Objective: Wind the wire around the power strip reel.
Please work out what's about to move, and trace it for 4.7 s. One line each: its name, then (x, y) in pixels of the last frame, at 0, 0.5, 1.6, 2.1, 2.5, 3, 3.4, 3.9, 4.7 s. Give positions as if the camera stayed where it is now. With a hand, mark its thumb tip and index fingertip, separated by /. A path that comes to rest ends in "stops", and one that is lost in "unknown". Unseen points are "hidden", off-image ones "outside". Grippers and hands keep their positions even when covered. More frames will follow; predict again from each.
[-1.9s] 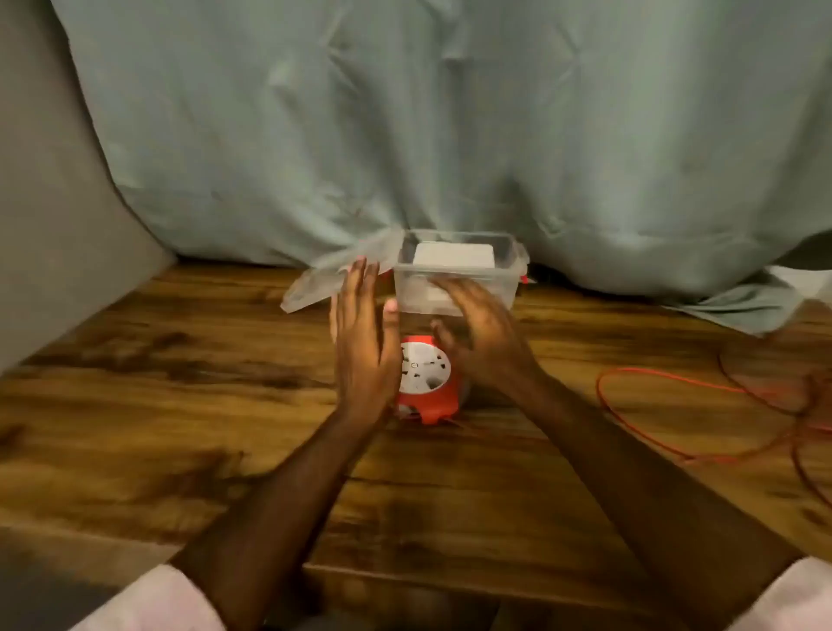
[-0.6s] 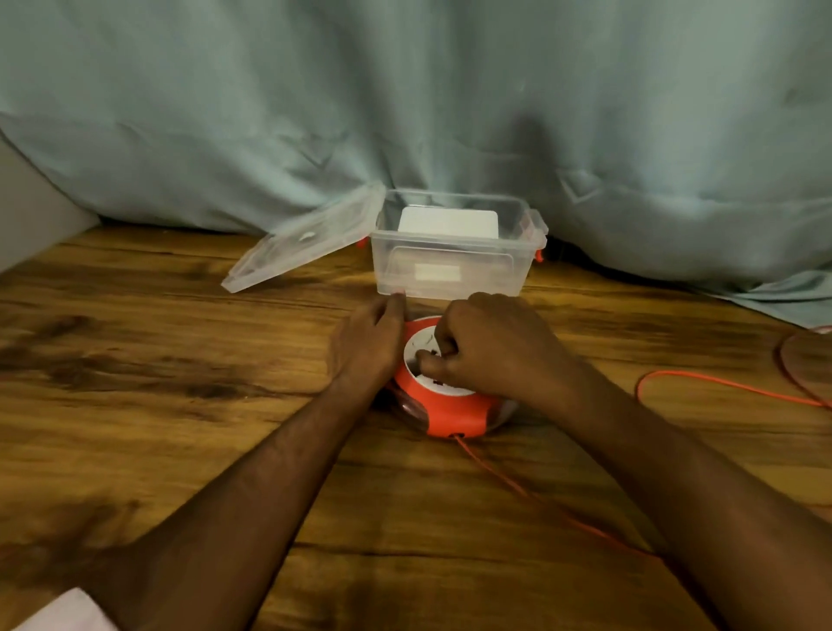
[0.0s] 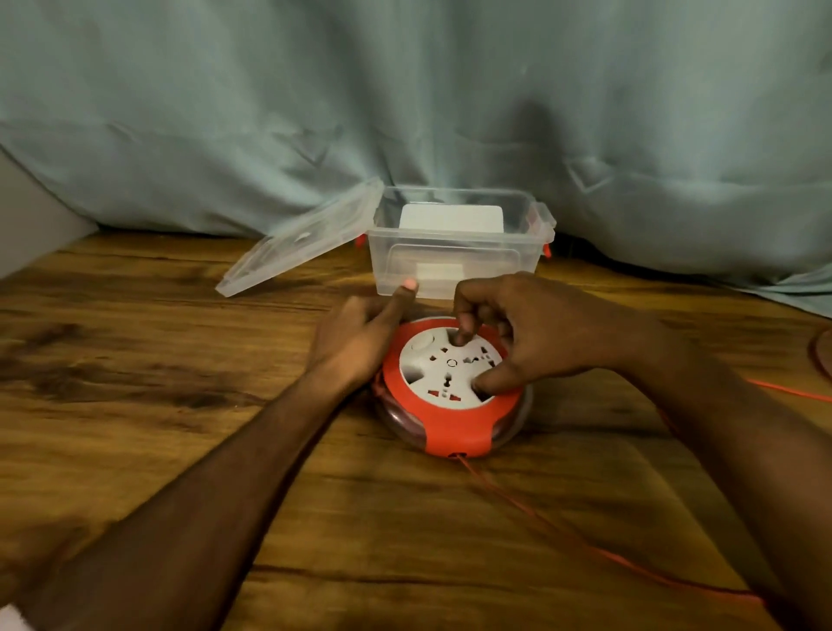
orange and white extension reel with cord: (452, 381) (447, 358) (455, 368) stops
left hand: (414, 275)/(418, 327) (402, 293)/(420, 313) (412, 292)/(419, 321) (409, 292)/(421, 317) (411, 291)/(421, 321) (414, 291)/(425, 318) (414, 292)/(419, 326) (409, 293)/(416, 323) (407, 294)/(418, 322)
right hand: (473, 388)/(466, 337) (438, 379)/(481, 337) (459, 386)/(488, 339) (424, 364)/(482, 364) (483, 374)/(482, 348) (447, 386)/(509, 357) (451, 341)/(469, 328) (473, 381)/(455, 322) (486, 368)/(443, 331)

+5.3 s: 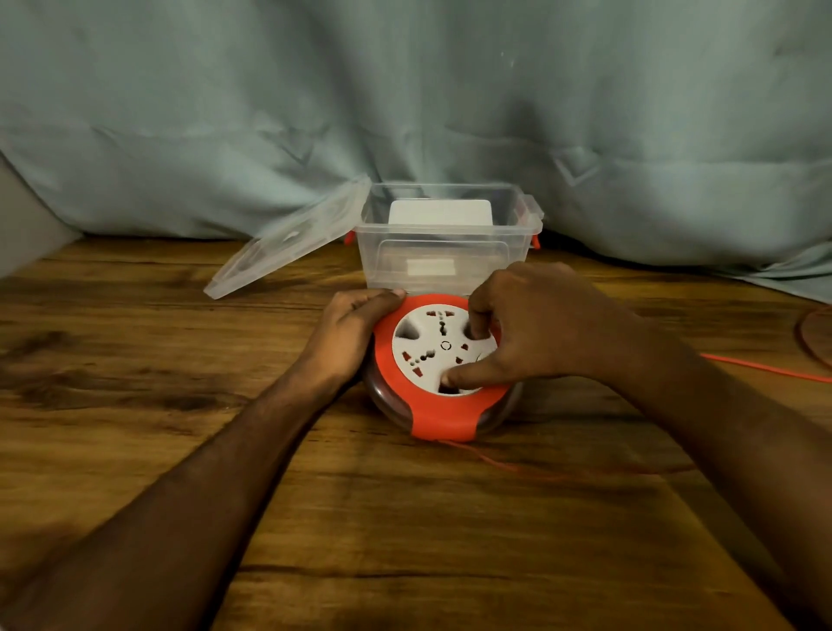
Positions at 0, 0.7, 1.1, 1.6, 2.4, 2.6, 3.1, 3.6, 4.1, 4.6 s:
right hand: (442, 380)/(478, 338) (469, 362)/(425, 314) (454, 377)/(450, 317) (412, 367)/(483, 358) (456, 376)/(450, 317) (435, 379)/(479, 339) (430, 341)/(484, 335) (462, 367)/(432, 311) (439, 381)/(472, 338) (405, 363)/(477, 344)

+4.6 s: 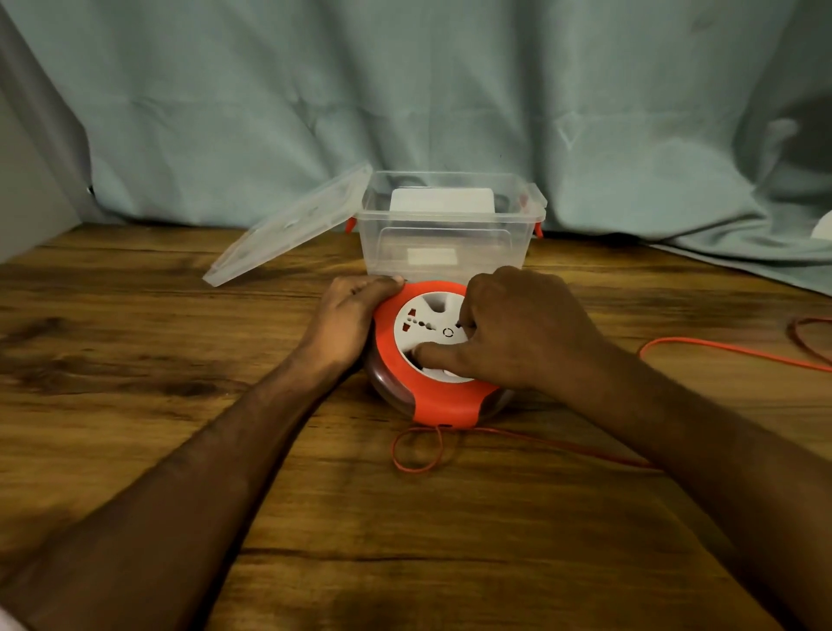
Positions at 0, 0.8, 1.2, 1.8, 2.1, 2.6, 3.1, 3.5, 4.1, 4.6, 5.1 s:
orange and white extension reel with cord: (446, 351) (443, 348) (443, 350) (439, 342) (437, 343) (417, 299) (429, 321) (440, 352) stops
left hand: (397, 276)/(405, 300) (395, 276)/(404, 300) (394, 278)/(414, 294) (388, 274)/(409, 285) (393, 271)/(412, 285) (359, 250)/(378, 263) (374, 267)/(390, 278) (401, 284)/(414, 302) (407, 283)/(417, 304) (411, 285)/(422, 307) (405, 283)/(418, 301)
right hand: (405, 350)/(478, 331) (463, 346)/(427, 292) (455, 364)/(452, 304) (403, 348)/(474, 314) (397, 338)/(470, 310) (493, 315)/(474, 316) (516, 408)/(515, 404) (470, 328)/(426, 292) (447, 352)/(447, 306) (437, 379)/(490, 335) (441, 329)/(462, 317)

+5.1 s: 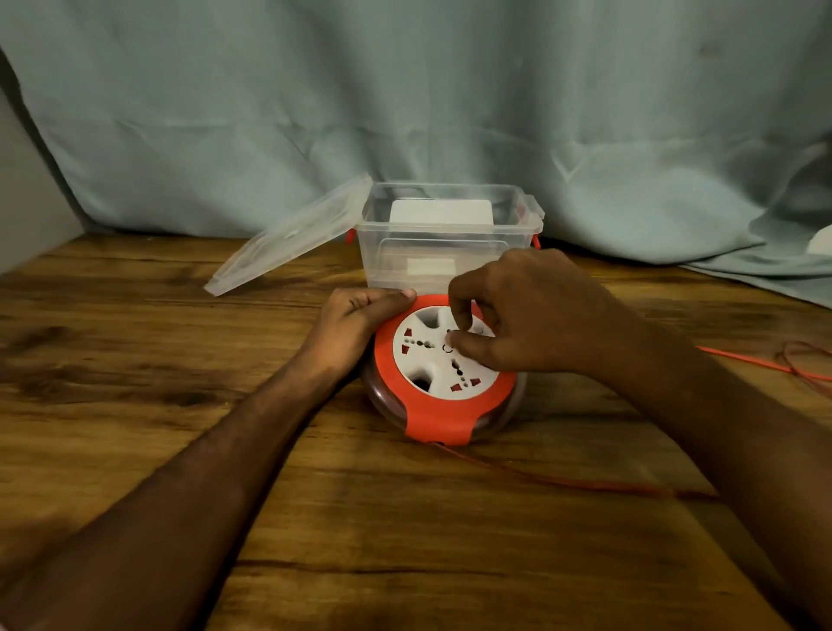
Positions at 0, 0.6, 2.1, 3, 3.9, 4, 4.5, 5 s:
right hand: (441, 339)/(462, 326) (470, 368)/(423, 317) (450, 383)/(478, 340) (470, 357)/(422, 313) (422, 378)/(489, 343) (418, 373)/(487, 349) (477, 362)/(427, 319) (459, 376)/(445, 315)

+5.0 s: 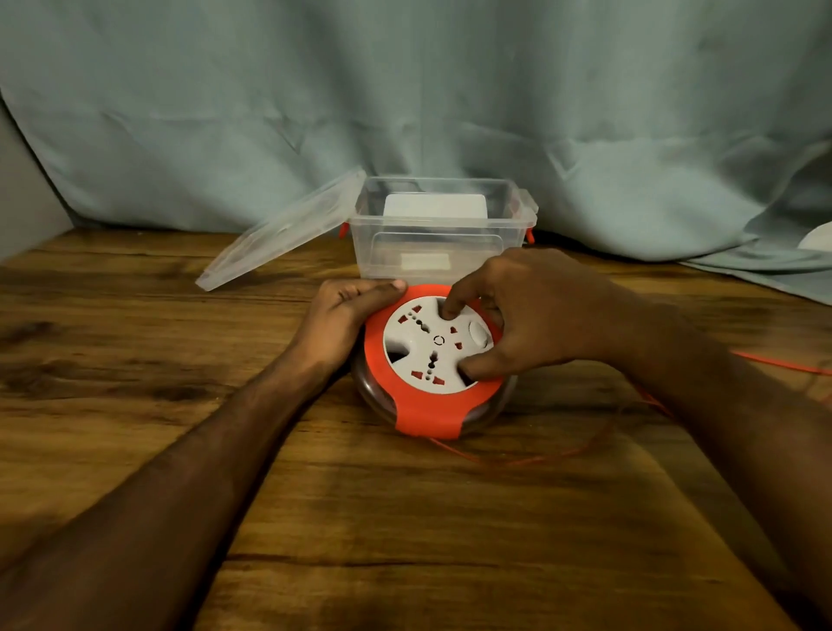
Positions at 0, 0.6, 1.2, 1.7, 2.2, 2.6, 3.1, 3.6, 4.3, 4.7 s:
left hand: (398, 286)/(412, 303) (398, 286)/(413, 303) (401, 289)/(412, 310) (401, 285)/(416, 302) (400, 288)/(413, 306) (400, 289)/(414, 305) (405, 294)/(419, 286) (401, 304)/(422, 300) (400, 303)/(423, 301) (405, 305)/(432, 298)
right hand: (452, 369)/(438, 309) (407, 366)/(479, 334) (462, 352)/(425, 309) (457, 367)/(441, 304) (433, 381)/(467, 331) (402, 363)/(472, 340) (465, 360)/(429, 308) (447, 372)/(451, 322) (419, 356)/(485, 342) (465, 353)/(413, 309)

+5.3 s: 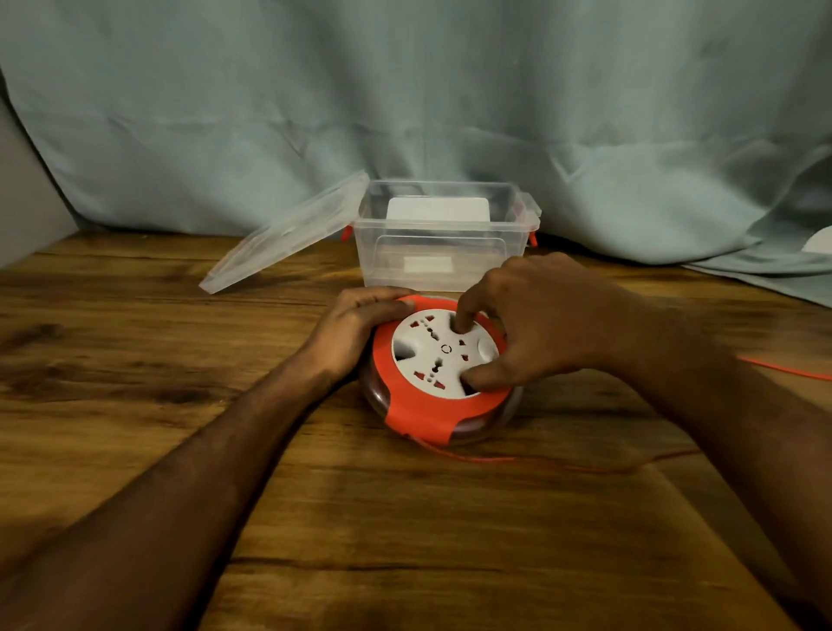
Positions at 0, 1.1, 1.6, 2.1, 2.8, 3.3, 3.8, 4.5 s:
right hand: (452, 379)/(447, 323) (467, 360)/(419, 300) (454, 376)/(443, 314) (413, 366)/(471, 335) (468, 353)/(445, 312) (460, 373)/(445, 314) (416, 370)/(479, 341) (462, 355)/(466, 331)

